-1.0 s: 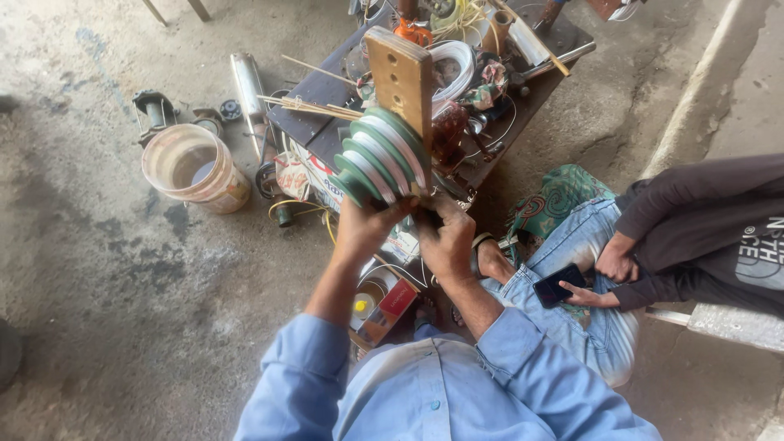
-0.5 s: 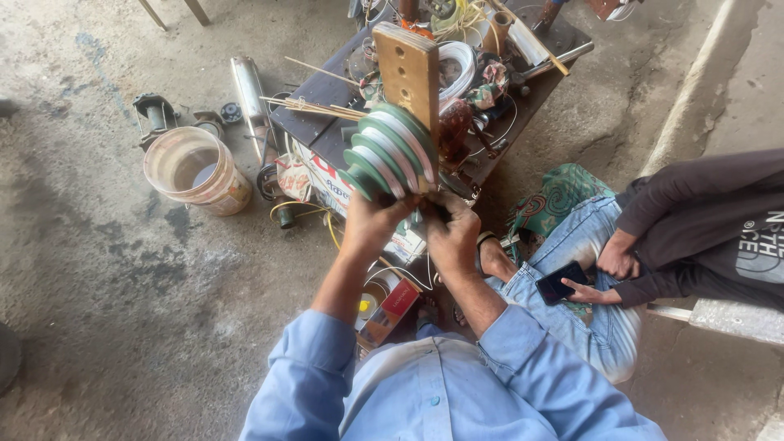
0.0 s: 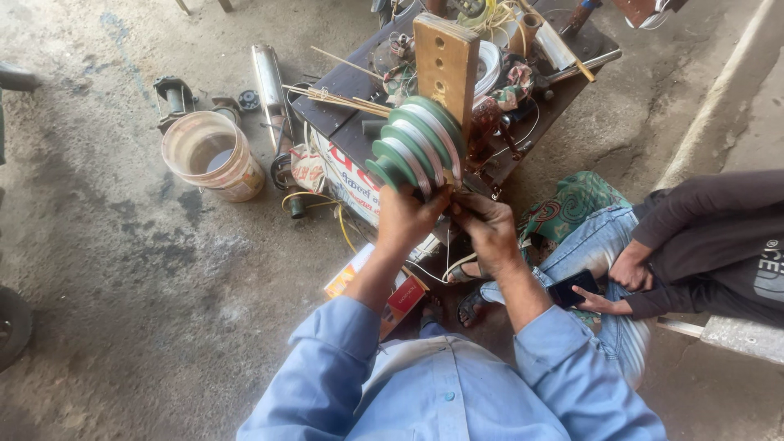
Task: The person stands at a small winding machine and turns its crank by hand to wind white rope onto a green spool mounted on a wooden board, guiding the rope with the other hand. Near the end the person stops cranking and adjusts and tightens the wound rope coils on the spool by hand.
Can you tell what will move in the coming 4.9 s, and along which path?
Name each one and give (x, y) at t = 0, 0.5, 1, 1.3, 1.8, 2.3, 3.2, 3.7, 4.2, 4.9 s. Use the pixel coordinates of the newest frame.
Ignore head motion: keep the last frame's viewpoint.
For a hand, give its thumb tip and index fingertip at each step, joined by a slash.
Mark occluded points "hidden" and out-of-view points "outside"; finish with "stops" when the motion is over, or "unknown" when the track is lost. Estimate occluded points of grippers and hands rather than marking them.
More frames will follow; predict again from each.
wooden board with green stepped spools and white coils: (423, 137) (426, 142) (417, 147) (414, 140) (410, 153) (409, 151) (402, 153) (402, 147) (425, 142) (423, 176)
short white tie wire: hidden hidden hidden hidden hidden hidden hidden hidden (295, 187) (382, 122)
left hand: (446, 190)/(439, 179) (444, 189)/(432, 181) (441, 185)/(422, 181) (440, 192)/(425, 185) (388, 190)/(392, 179) (413, 186)/(402, 174) (397, 207)/(396, 214) (389, 237)/(384, 232) (305, 171)/(321, 160) (394, 121)/(408, 111)
right hand: (457, 210)/(449, 199) (446, 208)/(448, 197) (437, 208)/(446, 205) (440, 201)/(450, 199) (402, 140)/(407, 104) (394, 139)/(395, 103) (423, 146)/(410, 122) (431, 161)/(419, 131) (562, 81)/(502, 78) (429, 145)/(431, 130)

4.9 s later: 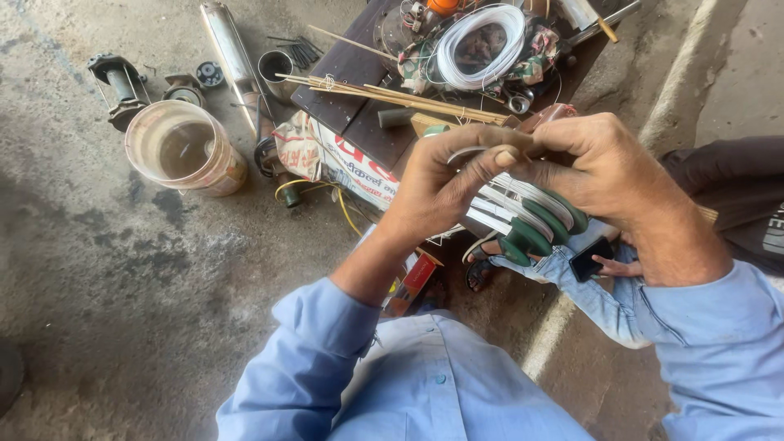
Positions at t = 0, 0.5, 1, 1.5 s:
wooden board with green stepped spools and white coils: (514, 206) (497, 173) (488, 163) (509, 180)
short white tie wire: (468, 151) (568, 179) (514, 232) hidden
left hand: (504, 162)/(510, 142) (516, 220)/(513, 207) (494, 211)/(489, 193) (467, 216)/(475, 211)
right hand: (521, 172)/(520, 152) (572, 181)/(577, 175) (532, 203)/(530, 197) (525, 195)/(522, 172)

